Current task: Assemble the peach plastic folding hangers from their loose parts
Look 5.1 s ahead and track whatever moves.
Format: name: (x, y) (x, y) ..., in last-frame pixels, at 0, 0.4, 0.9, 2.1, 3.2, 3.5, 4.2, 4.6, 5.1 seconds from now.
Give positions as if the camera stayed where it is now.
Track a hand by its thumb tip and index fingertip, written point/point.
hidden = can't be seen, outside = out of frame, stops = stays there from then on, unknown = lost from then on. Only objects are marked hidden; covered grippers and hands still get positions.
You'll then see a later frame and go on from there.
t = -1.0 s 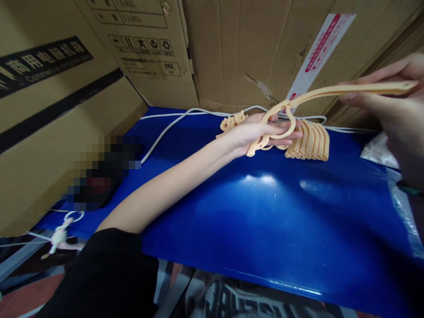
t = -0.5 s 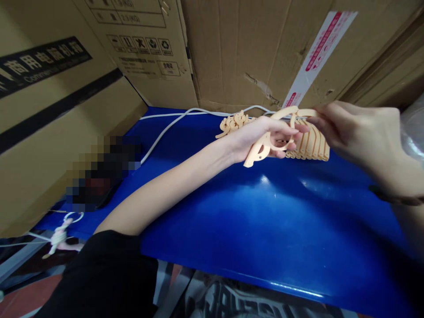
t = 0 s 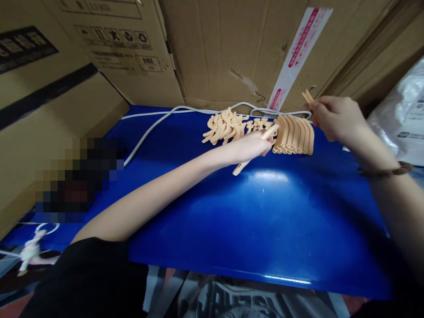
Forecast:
peach plastic hanger hook: (271, 134) (270, 135) (269, 137) (257, 136) (254, 136) (253, 136) (253, 136) hidden hidden
peach plastic hanger arm: (254, 149) (252, 154) (254, 149) (322, 106) (284, 118) (326, 89) (309, 137) stops
peach plastic hanger arm: (310, 101) (306, 118) (308, 132) hidden hidden (309, 139) stops
small curved peach hanger end piece: hidden hidden hidden (340, 180) (265, 130) (242, 111) (233, 123) hidden hidden
left hand: (264, 153)/(268, 147) (266, 128)/(263, 142) (271, 121)/(259, 140) (260, 120)/(259, 130) (280, 119)/(280, 127) (244, 100)/(247, 115) (239, 114)/(235, 112) (254, 148)/(255, 143) (250, 174)/(250, 159)
right hand: (311, 107)/(305, 114) (304, 120)/(305, 122) (300, 119)/(300, 121) (318, 95)/(305, 100) (288, 119)/(286, 129) (326, 90)/(316, 105) (313, 140)/(307, 138) (313, 142)/(305, 138) (274, 181)/(267, 162)

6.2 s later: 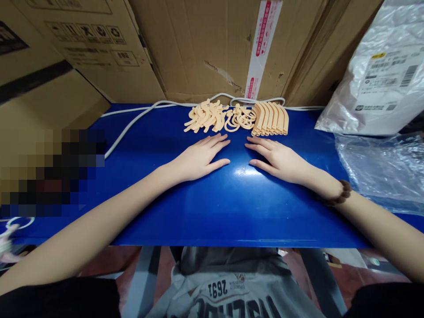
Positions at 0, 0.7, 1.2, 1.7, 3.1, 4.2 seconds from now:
peach plastic hanger hook: hidden hidden hidden hidden (245, 105) (248, 149)
right hand: (250, 163)/(243, 146) (251, 163)/(245, 146) (250, 163)/(245, 145) (255, 155)/(249, 149) (254, 103)/(260, 109) (255, 151)/(259, 155)

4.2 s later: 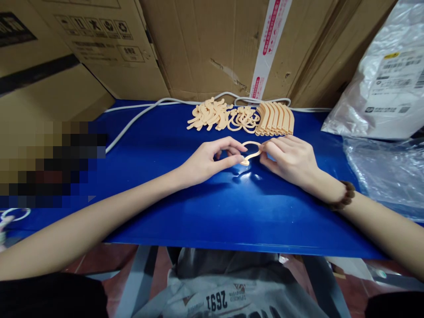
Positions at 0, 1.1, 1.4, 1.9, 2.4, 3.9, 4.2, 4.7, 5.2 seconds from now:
peach plastic hanger hook: (252, 148) (239, 134) (241, 130) (241, 127) (232, 125) (243, 128) (251, 121) (255, 125) (256, 127)
peach plastic hanger arm: (291, 118) (291, 118) (289, 118) (291, 105) (236, 156) (230, 171) (230, 168) (209, 156) (211, 152)
left hand: (244, 159)/(246, 154) (236, 165)/(241, 161) (234, 159)/(242, 152) (235, 155)/(241, 147) (230, 143)/(234, 133) (238, 159)/(245, 142) (236, 159)/(225, 145) (224, 161)/(226, 151) (231, 155)/(224, 157)
right hand: (260, 150)/(263, 155) (283, 134)/(285, 118) (282, 136)/(280, 128) (292, 127)/(286, 122) (256, 184)/(245, 182) (241, 138)/(245, 148) (246, 136)/(245, 139) (244, 140)/(248, 142) (243, 143)/(250, 138)

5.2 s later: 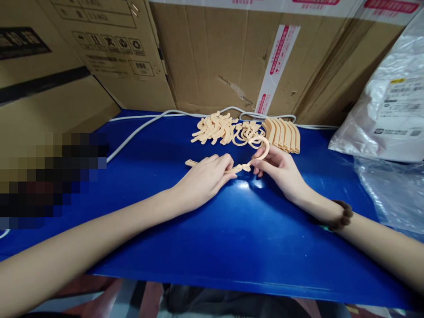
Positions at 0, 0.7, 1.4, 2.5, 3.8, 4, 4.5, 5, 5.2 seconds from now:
peach plastic hanger hook: (263, 146) (260, 147) (258, 150) (259, 153) (220, 142) (219, 143) (225, 146) stops
peach plastic hanger arm: (215, 170) (220, 170) (221, 168) (214, 168) (204, 195) stops
peach plastic hanger arm: (297, 136) (297, 136) (297, 136) (297, 136) (297, 136) (297, 136) (294, 139) (305, 157) (311, 165)
left hand: (235, 173)/(228, 175) (239, 175)/(240, 174) (239, 178)/(243, 173) (240, 180)/(240, 171) (237, 176)/(230, 170) (237, 170)/(230, 171) (236, 172)/(234, 174) stops
right hand: (249, 162)/(256, 156) (253, 162)/(255, 138) (253, 166)/(250, 143) (250, 168)/(250, 143) (269, 142)/(269, 127) (274, 142)/(281, 126) (278, 151)/(287, 151) (326, 107)/(326, 115) (326, 122)/(331, 124)

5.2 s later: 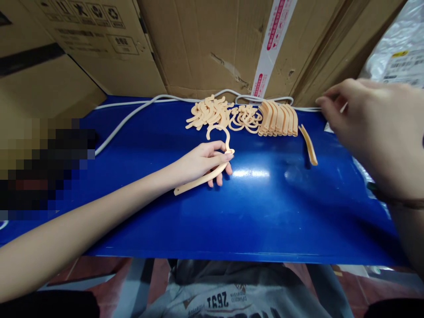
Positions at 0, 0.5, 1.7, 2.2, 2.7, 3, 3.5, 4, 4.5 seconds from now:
peach plastic hanger hook: (223, 130) (225, 131) (242, 125) (240, 126) (241, 126) (238, 125) (242, 127) (243, 128) (244, 130)
peach plastic hanger arm: (203, 179) (204, 179) (220, 166) (215, 171) (216, 170) (216, 171) (215, 172) stops
peach plastic hanger arm: (309, 146) (321, 157) (259, 151) (259, 156) (258, 157) (257, 157) (258, 158) stops
left hand: (235, 156)/(233, 158) (235, 157)/(237, 160) (244, 139)/(245, 150) (240, 142)/(249, 146) (241, 143)/(248, 149) (240, 140)/(248, 144) (243, 143)/(251, 148) (244, 143)/(252, 149) (247, 150)/(253, 155)
right hand: (327, 99)/(331, 102) (312, 148)/(323, 150) (253, 153)/(251, 153) (251, 160)/(250, 157) (252, 160)/(250, 159) stops

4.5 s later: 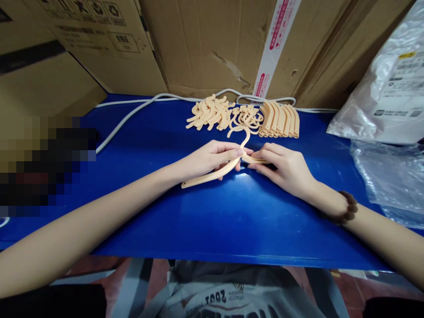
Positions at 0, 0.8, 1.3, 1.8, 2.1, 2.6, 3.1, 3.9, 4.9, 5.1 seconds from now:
peach plastic hanger hook: (244, 132) (242, 129) (244, 130) (244, 130) (242, 132) (252, 133) (247, 135) (246, 144) (246, 147) (249, 144)
peach plastic hanger arm: (213, 175) (213, 174) (214, 173) (214, 174) (213, 168) (209, 164) (208, 163) (211, 164) (217, 169) (226, 175)
peach plastic hanger arm: (261, 162) (258, 167) (257, 166) (258, 166) (259, 166) (265, 165) (268, 162) (261, 151) (253, 149) (258, 145)
left hand: (246, 152)/(253, 157) (242, 152)/(248, 153) (242, 150)/(248, 150) (243, 151)/(248, 154) (241, 154)/(238, 165) (242, 163)/(232, 160) (241, 165)/(230, 163) (245, 170)/(230, 170) (249, 179)/(234, 175) (247, 182)/(241, 177)
right hand: (252, 165)/(250, 161) (250, 168)/(244, 164) (249, 166)/(246, 167) (249, 164)/(244, 165) (249, 165)/(247, 167) (249, 168)/(250, 164) (262, 155)/(262, 154) (257, 160)/(254, 160) (254, 160)/(248, 156) (256, 157)/(254, 154)

